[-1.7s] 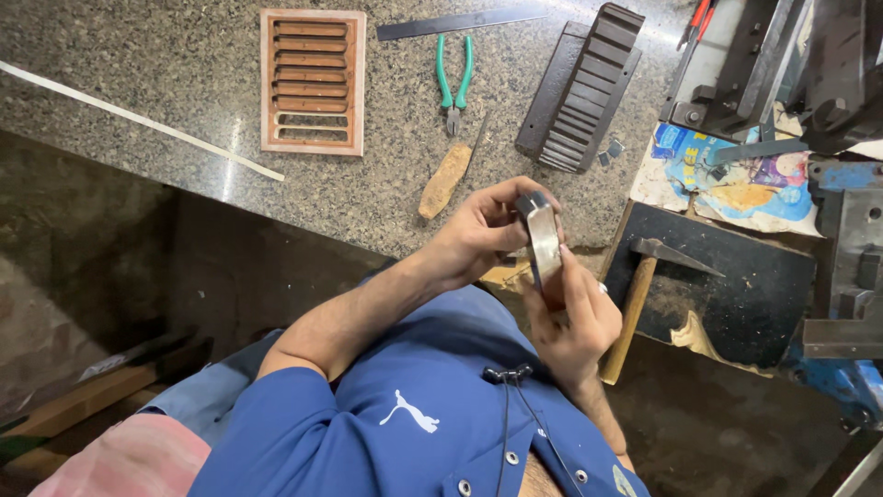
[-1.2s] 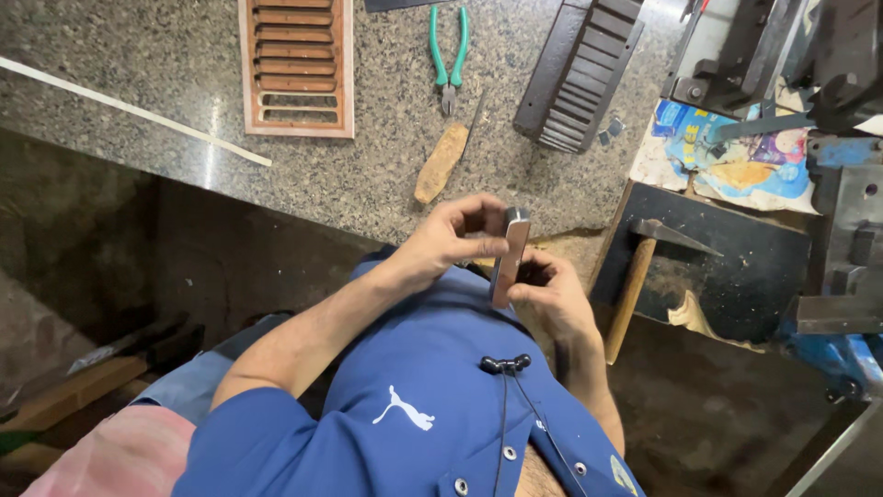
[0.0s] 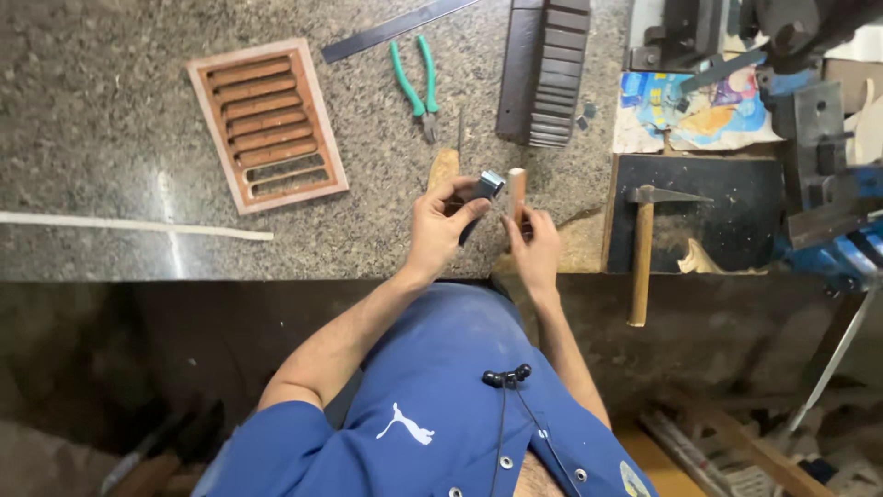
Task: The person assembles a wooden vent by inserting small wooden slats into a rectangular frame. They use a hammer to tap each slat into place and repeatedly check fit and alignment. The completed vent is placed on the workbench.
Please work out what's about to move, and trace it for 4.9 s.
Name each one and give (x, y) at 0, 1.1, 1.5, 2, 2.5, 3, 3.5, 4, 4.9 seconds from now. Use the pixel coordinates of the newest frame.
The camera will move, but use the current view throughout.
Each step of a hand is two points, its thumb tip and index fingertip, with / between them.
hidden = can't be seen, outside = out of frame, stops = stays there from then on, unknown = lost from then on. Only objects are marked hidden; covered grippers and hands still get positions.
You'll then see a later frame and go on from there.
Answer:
dark bent steel loop: (479, 204) outside outside outside outside outside outside outside (779, 99)
hammer with wooden handle: (643, 242) (660, 217) (708, 209) outside outside outside outside (776, 209) (692, 208)
left hand: (486, 204)/(485, 185) outside outside outside outside outside outside outside (777, 115)/(809, 82)
right hand: (510, 231)/(523, 216) (633, 245)/(646, 226) (682, 231)/(694, 209) (868, 153)/(849, 144) (850, 67)/outside (842, 34)/(872, 16) (825, 43)/(848, 34) (763, 183)/(752, 165) (673, 240)/(682, 228)

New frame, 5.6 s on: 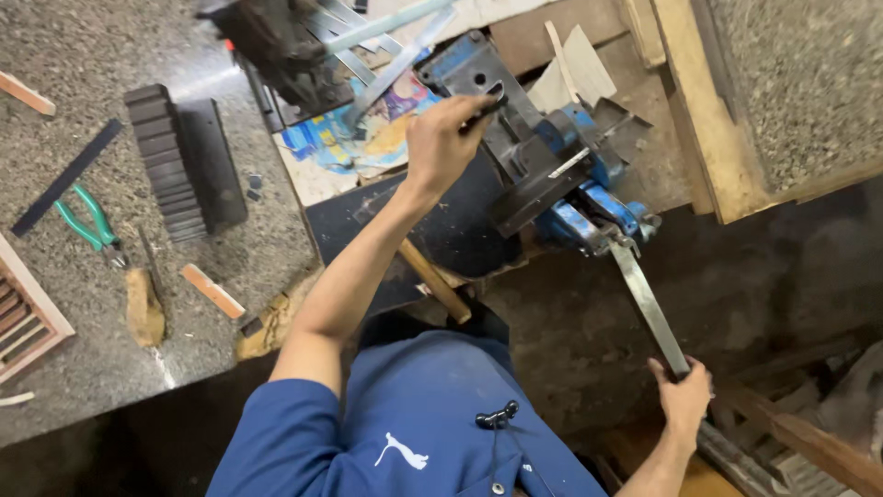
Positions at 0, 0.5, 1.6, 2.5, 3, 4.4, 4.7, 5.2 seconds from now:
small wooden slat: (212, 291) (212, 291) (212, 291) (212, 291) (212, 291) (35, 329) outside outside
dark bent steel loop: (481, 115) (491, 109) (492, 110) (435, 176) (229, 284) outside outside outside
long metal bender lever: (650, 312) (656, 337) (648, 326) (627, 303) (627, 303) hidden hidden hidden
left hand: (488, 119)/(489, 101) (489, 118)/(491, 106) (489, 121)/(491, 111) (436, 174)/(433, 151) (214, 282)/(212, 260) outside outside outside
right hand: (647, 356)/(690, 359) (692, 393)/(714, 407) (675, 384)/(698, 396) (638, 298)/(661, 276) outside (70, 371)/(30, 350) (48, 376)/(8, 354) (36, 396)/outside

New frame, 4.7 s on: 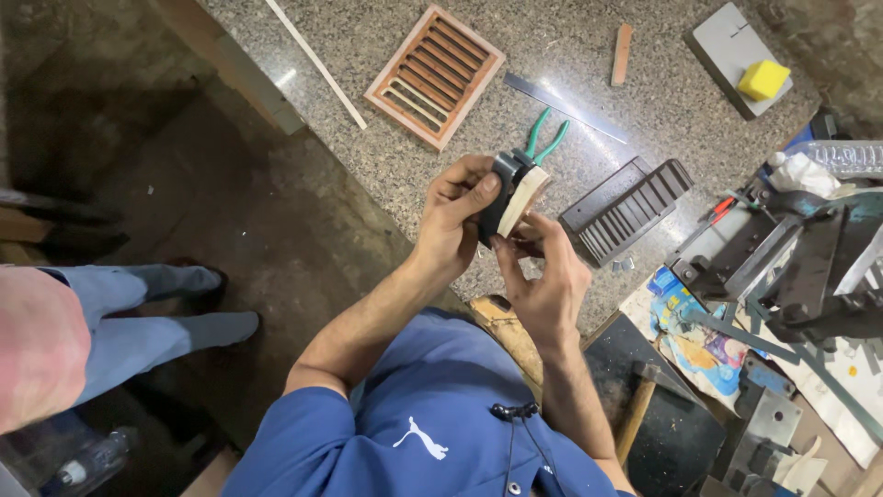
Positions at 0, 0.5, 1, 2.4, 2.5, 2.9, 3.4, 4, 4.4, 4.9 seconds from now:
small wooden slat: (521, 202) (523, 209) (519, 226) (610, 325) (610, 330) (617, 340) (533, 256) (419, 200) (404, 184) (418, 182)
dark bent steel loop: (498, 197) (504, 201) (510, 202) (590, 314) (590, 313) (591, 311) (512, 232) (465, 212) (439, 201) (412, 189)
left hand: (492, 179)/(498, 167) (502, 185)/(508, 158) (521, 195)/(536, 154) (594, 320)/(612, 289) (594, 313)/(614, 283) (586, 299)/(609, 281) (503, 214)/(526, 207) (395, 161)/(411, 164) (375, 146)/(391, 151) (395, 174)/(410, 151)
right hand: (514, 247)/(541, 225) (507, 253)/(535, 228) (503, 272)/(513, 238) (577, 334)/(609, 303) (581, 339)/(619, 313) (592, 349)/(633, 326) (525, 284)/(544, 254) (454, 239)/(455, 232) (443, 220)/(445, 212) (417, 221)/(432, 207)

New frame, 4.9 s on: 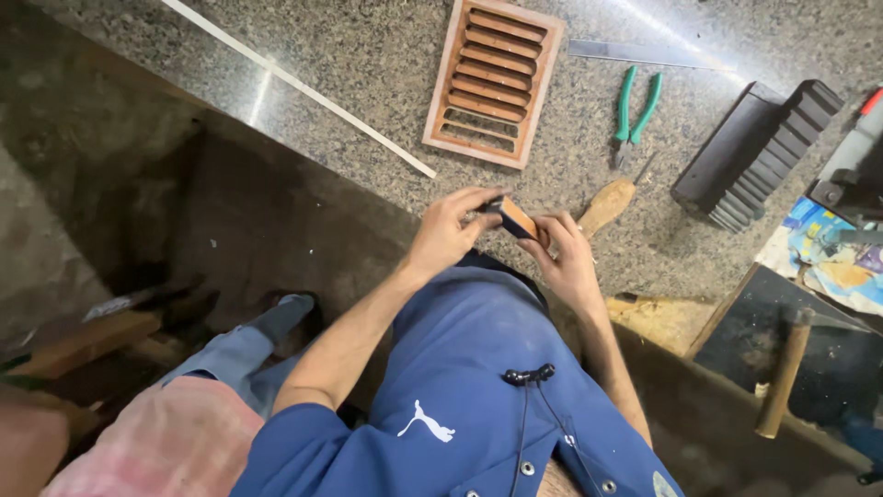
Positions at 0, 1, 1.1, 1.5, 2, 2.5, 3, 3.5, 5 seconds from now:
small wooden slat: (520, 220) (613, 223) (605, 219) (541, 185) (492, 178) (481, 175) (472, 177) (490, 147) (509, 112)
dark bent steel loop: (510, 222) (601, 221) (593, 218) (528, 183) (480, 174) (468, 170) (460, 173) (480, 140) (503, 119)
slotted wooden vent frame: (493, 80) (492, 29) (491, 26) (492, 79) (498, 133) (498, 133) (498, 133) (498, 133) (498, 152)
left hand: (492, 221)/(500, 189) (529, 19)/outside (502, 17)/outside (486, 119)/(474, 77) (460, 164)/(482, 137) (461, 171)/(474, 141) (457, 173)/(467, 143) (475, 145)/(483, 125) (471, 111)/(474, 90)
right hand: (522, 249)/(533, 227) (597, 243)/(608, 231) (587, 239)/(597, 227) (531, 216)/(549, 202) (490, 208)/(511, 184) (472, 202)/(495, 163) (461, 205)/(482, 170) (491, 161)/(504, 141) (505, 145)/(539, 101)

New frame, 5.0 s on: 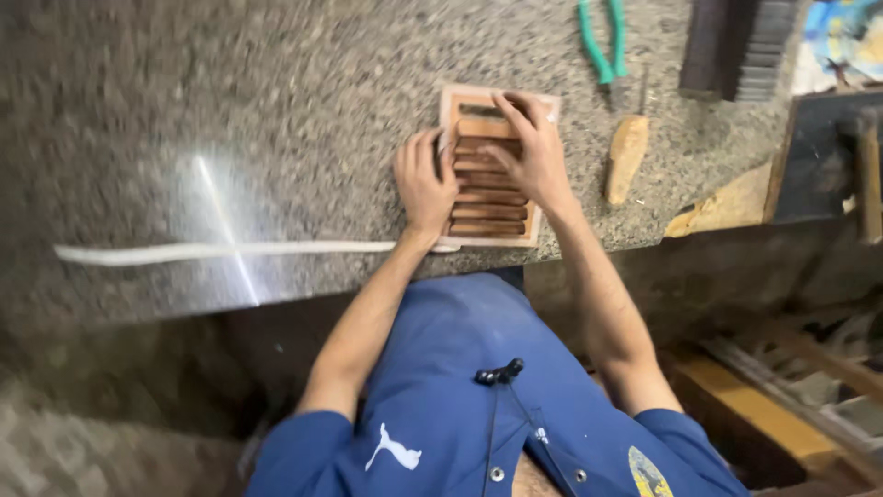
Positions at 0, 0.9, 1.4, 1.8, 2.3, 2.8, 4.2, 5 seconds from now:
small wooden slat: (487, 128) (500, 123) (509, 124) (508, 125) (510, 124) (509, 124) hidden (499, 117)
wooden tapping block: (625, 160) (609, 136) (602, 133) (568, 136) (629, 132) (567, 134) (551, 135) (443, 133)
left hand: (447, 146)/(437, 125) (519, 129)/(528, 108) (528, 126)/(539, 102) (524, 125)/(540, 100) (534, 127)/(538, 106) (529, 125)/(537, 106) (528, 126)/(529, 107) (434, 145)/(427, 117)
right hand: (501, 159)/(511, 102) (593, 155)/(627, 125) (579, 139)/(616, 106) (553, 142)/(595, 99) (578, 132)/(628, 95) (552, 142)/(589, 101) (544, 147)/(578, 99) (462, 151)/(452, 99)

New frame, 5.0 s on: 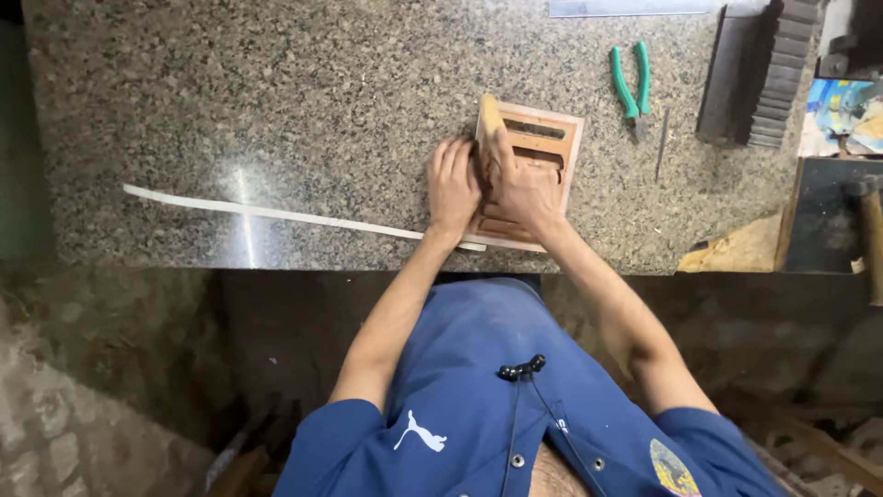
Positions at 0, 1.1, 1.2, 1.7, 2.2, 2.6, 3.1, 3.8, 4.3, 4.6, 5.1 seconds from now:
hammer with wooden handle: (873, 235) (873, 235) (873, 235) (873, 235) (873, 235) (869, 222) (724, 206) (627, 176) (598, 196) (604, 180) (651, 167)
wooden tapping block: (493, 130) (548, 142) (521, 148) (631, 177) (660, 207) stops
left hand: (478, 149)/(476, 123) (480, 152)/(478, 128) (485, 150)/(483, 125) (496, 153)/(494, 123) (508, 140)/(505, 111) (516, 134)/(510, 106) (512, 140)/(510, 110) (521, 139)/(517, 103) stops
right hand: (505, 151)/(505, 101) (533, 182)/(551, 143) (532, 191)/(541, 146) (624, 193)/(648, 161) (833, 203)/outside (860, 221)/outside (722, 217)/(768, 181) (595, 186)/(625, 145) (581, 203)/(614, 164) (583, 200)/(612, 157) (623, 185)/(658, 142)

